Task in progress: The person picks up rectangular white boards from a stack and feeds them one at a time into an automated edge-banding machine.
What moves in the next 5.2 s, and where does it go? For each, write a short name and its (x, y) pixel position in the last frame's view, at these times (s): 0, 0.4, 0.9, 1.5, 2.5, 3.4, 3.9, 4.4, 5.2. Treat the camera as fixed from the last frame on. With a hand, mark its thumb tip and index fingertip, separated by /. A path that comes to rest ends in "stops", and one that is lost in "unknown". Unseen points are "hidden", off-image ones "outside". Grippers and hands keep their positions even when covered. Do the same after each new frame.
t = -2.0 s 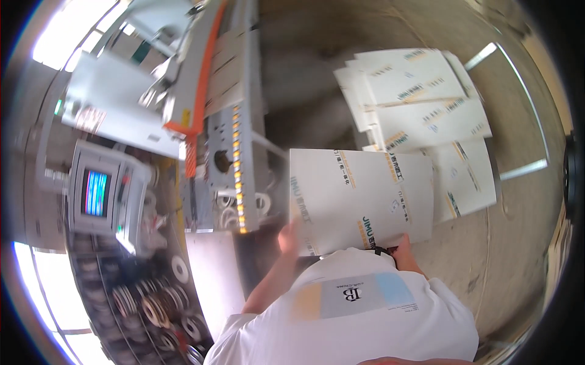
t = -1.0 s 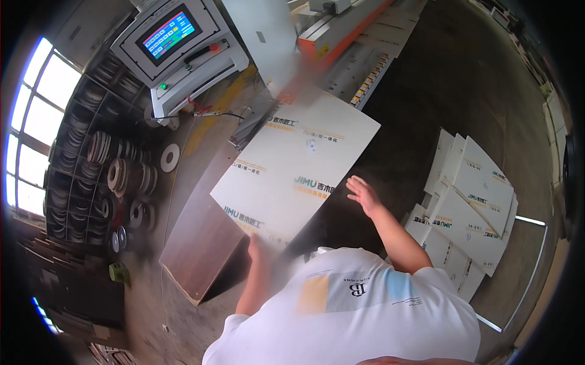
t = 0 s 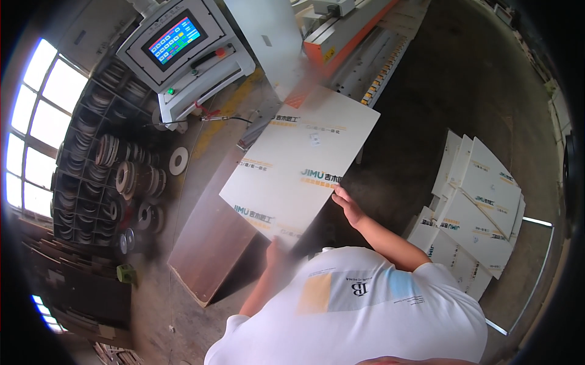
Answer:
wide white printed board: (300, 162) (302, 159) (315, 135) (416, 51) stops
narrow white printed board: (475, 234) (475, 234) (475, 234) (475, 234) (478, 211) (462, 202) (404, 196) (338, 170) (274, 158)
left hand: (276, 235)/(287, 237) (274, 233)/(286, 235) (295, 204)/(302, 211) (303, 200)/(305, 203) (338, 193)/(336, 195) (385, 191)/(381, 190) (320, 174)/(318, 177) (247, 213)/(252, 217) (293, 189)/(284, 177)
right hand: (335, 196)/(333, 187) (336, 194)/(333, 185) (357, 158)/(353, 153) (383, 219)/(379, 219) (420, 217)/(413, 216) (398, 226)/(392, 220) (402, 234)/(396, 234) (373, 192)/(370, 195) (357, 188)/(354, 190)

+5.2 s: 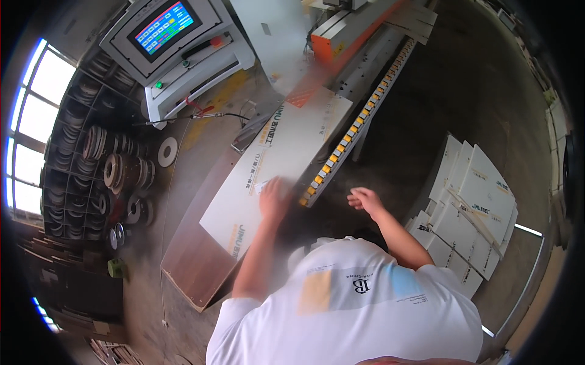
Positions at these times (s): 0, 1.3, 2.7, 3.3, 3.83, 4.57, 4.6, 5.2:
narrow white printed board: (272, 166) (301, 127) (344, 61) (344, 61) hidden hidden hidden hidden
wide white printed board: (443, 257) (443, 257) (430, 259) (443, 259) (416, 254) (358, 202) (354, 200) (306, 179)
left hand: (289, 192)/(279, 178) (306, 173)/(301, 157) (311, 233)/(317, 226) (368, 231)/(367, 228) (352, 219)/(345, 214) (278, 230)/(285, 230) (274, 232)/(282, 232) (262, 232)/(267, 227)
right hand: (355, 191)/(352, 192) (388, 242)/(388, 241) (380, 271)/(373, 270) (371, 260)/(365, 252) (384, 285)/(377, 279) (399, 229)/(390, 230) (397, 222)/(388, 224) (346, 193)/(344, 186)

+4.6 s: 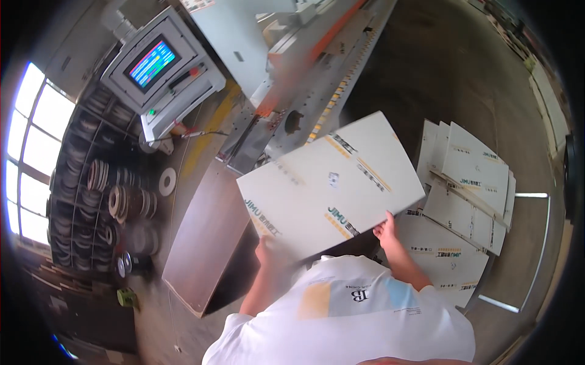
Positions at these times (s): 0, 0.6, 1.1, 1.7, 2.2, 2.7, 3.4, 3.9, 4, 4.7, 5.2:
wide white printed board: (329, 188) (278, 171) (276, 166) (285, 158) (294, 134) (305, 112) (361, 41) stops
long wide white printed board: (439, 259) (439, 259) (439, 259) (439, 259) (439, 259) (439, 259) (421, 245) (423, 235) (422, 234) (376, 227) (346, 200)
left hand: (266, 235)/(274, 236) (256, 239)/(262, 235) (259, 241)/(262, 240) (291, 249)/(268, 235) (309, 219)/(285, 200) (301, 185)/(286, 165) (288, 228)/(291, 222) (364, 226)/(360, 231) (363, 225)/(359, 228) (310, 197)/(305, 210) (262, 235)/(270, 237)
right hand: (388, 213)/(380, 216) (328, 188)/(327, 184) (323, 189)/(323, 184) (327, 188)/(325, 180) (344, 162)/(342, 159) (380, 284)/(380, 281) (375, 263)/(365, 257) (368, 257)/(359, 249) (365, 253)/(354, 246) (387, 273)/(380, 266) (397, 225)/(386, 228)

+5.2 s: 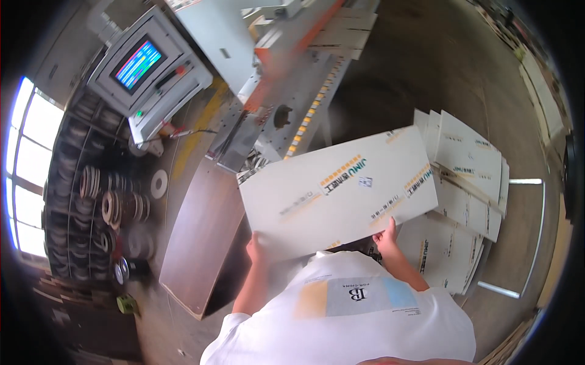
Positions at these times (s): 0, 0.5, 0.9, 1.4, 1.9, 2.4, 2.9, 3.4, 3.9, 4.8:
long wide white printed board: (338, 193) (272, 181) (258, 180) (266, 174) (276, 165) (289, 140) (276, 126) (277, 90) (288, 55) (288, 55)
narrow white printed board: (464, 203) (464, 203) (464, 203) (464, 203) (464, 203) (464, 203) (464, 203) (464, 203) (464, 203) (456, 182)
left hand: (256, 232)/(263, 234) (238, 263)/(243, 259) (237, 259)/(243, 257) (249, 259)/(243, 260) (276, 267)/(253, 257) (293, 230)/(269, 217) (282, 204)/(261, 187) (279, 159)/(268, 145) (290, 216)/(292, 215) (279, 187)/(283, 186)
right hand: (392, 216)/(381, 220) (328, 175)/(326, 181) (309, 178)/(308, 176) (314, 177)/(312, 173) (325, 171)/(320, 166) (338, 137)/(334, 135) (378, 257)/(381, 262) (353, 266)/(353, 266) (361, 258)/(358, 260) (408, 205)/(403, 206)

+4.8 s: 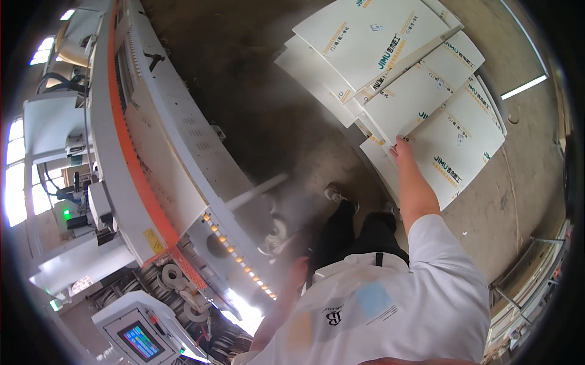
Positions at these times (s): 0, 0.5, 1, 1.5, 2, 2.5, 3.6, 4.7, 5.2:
narrow white printed board: (422, 89) (418, 105) (391, 175) (325, 263) (273, 334) (268, 338) (250, 285) (142, 153) (142, 153)
left hand: (305, 265)/(307, 259) (320, 204)/(324, 201) (313, 227)/(315, 225) (297, 278)/(302, 280) (325, 324)/(328, 320) (303, 289)/(293, 291) (269, 263)/(261, 260) (267, 258)/(268, 255) (344, 244)/(342, 236)
right hand: (398, 134)/(395, 137) (384, 169)/(378, 167) (415, 161)/(408, 165) (395, 162)/(391, 167) (293, 246)/(299, 243) (318, 239)/(328, 236) (405, 197)/(406, 190) (398, 192)/(399, 194) (376, 107)/(374, 112)

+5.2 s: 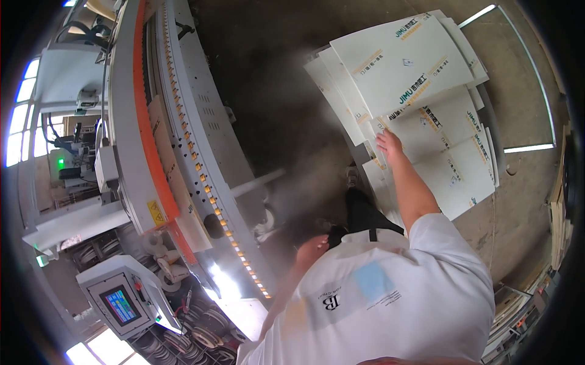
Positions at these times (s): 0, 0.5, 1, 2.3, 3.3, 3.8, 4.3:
wide white printed board: (402, 66) (405, 69) (383, 122) (268, 280) (257, 286) (251, 266) (237, 231)
left hand: (326, 245)/(326, 237) (311, 241)/(309, 235) (336, 168)/(338, 171) (310, 296)/(314, 289) (313, 268)/(288, 266) (299, 254)/(275, 250) (280, 229)/(255, 221)
right hand: (383, 129)/(380, 132) (384, 125)/(376, 129) (356, 191)/(347, 196) (307, 222)/(312, 219) (330, 219)/(336, 211) (379, 198)/(384, 192) (370, 196)/(374, 195)

